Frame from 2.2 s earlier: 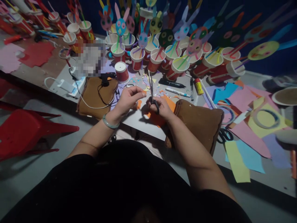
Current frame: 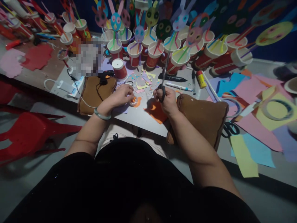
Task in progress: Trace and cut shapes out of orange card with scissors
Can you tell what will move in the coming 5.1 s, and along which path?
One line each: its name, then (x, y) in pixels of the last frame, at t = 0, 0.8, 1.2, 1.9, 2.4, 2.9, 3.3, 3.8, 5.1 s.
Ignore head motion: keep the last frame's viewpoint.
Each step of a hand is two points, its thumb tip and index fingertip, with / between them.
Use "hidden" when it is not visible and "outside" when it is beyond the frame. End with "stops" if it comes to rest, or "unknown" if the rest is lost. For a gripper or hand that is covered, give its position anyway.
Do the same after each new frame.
black-handled scissors: (163, 84) (143, 99) (143, 98) (160, 84) (162, 84) (163, 83) (164, 82) (165, 82) (168, 80)
small orange card piece: (135, 99) (136, 89) (136, 89) hidden hidden hidden hidden (153, 87) (161, 85)
left hand: (133, 97)/(132, 99) (138, 90)/(135, 91) (138, 90)/(135, 92) (132, 99)/(132, 99) (133, 100)/(132, 102) (140, 97)/(139, 95) (140, 95)/(141, 96) (154, 85)/(150, 85) (158, 85)/(160, 82)
right hand: (156, 87)/(158, 98) (143, 110)/(148, 111) (143, 110)/(148, 110) (155, 91)/(155, 101) (157, 89)/(156, 100) (160, 87)/(157, 99) (158, 85)/(157, 99) (155, 88)/(157, 94) (159, 86)/(162, 91)

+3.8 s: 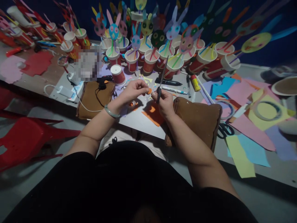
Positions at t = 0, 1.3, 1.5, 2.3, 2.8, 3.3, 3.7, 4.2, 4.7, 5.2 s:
black-handled scissors: (161, 86) (164, 84) (163, 85) (161, 86) (161, 87) (164, 86) (164, 86) (158, 90) (151, 92) (151, 93)
small orange card piece: (150, 91) (158, 89) (157, 91) (155, 91) (155, 90) (156, 91) (155, 91) (148, 81) stops
left hand: (151, 90)/(147, 89) (154, 89)/(156, 87) (154, 90)/(155, 90) (152, 91)/(152, 93) (151, 92)/(152, 91) (153, 92)/(151, 93) (153, 93)/(151, 94) (150, 82)/(146, 84) stops
right hand: (151, 92)/(154, 98) (156, 90)/(159, 95) (155, 90)/(159, 95) (154, 91)/(157, 96) (154, 93)/(157, 97) (154, 91)/(157, 94) (153, 91)/(157, 95) (150, 95)/(153, 98) (145, 102)/(148, 105) (144, 102)/(150, 105)

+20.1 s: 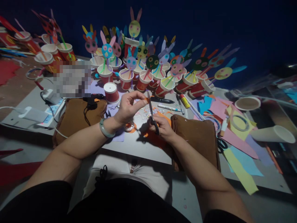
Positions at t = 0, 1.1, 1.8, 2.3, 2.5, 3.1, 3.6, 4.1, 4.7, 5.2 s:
black-handled scissors: (151, 114) (169, 107) (168, 106) (167, 105) (169, 105) (169, 106) (168, 106) (170, 106) (154, 114) (153, 114)
small orange card piece: (147, 100) (154, 108) (154, 111) (153, 115) (153, 115) (155, 110) (155, 111) (154, 111) (152, 103) (152, 102)
left hand: (149, 100)/(145, 102) (151, 105)/(151, 110) (155, 109)/(152, 117) (155, 117)/(152, 116) (155, 116)/(152, 118) (155, 111)/(153, 115) (156, 113)/(152, 114) (155, 112)/(151, 113) (152, 105)/(149, 106) (154, 103)/(149, 105)
right hand: (148, 127)/(152, 129) (154, 114)/(156, 116) (155, 112)/(156, 115) (154, 113)/(155, 115) (156, 111)/(157, 116) (154, 113)/(156, 112) (154, 113)/(156, 115) (158, 111)/(158, 116) (148, 126)/(149, 124) (144, 125)/(150, 125)

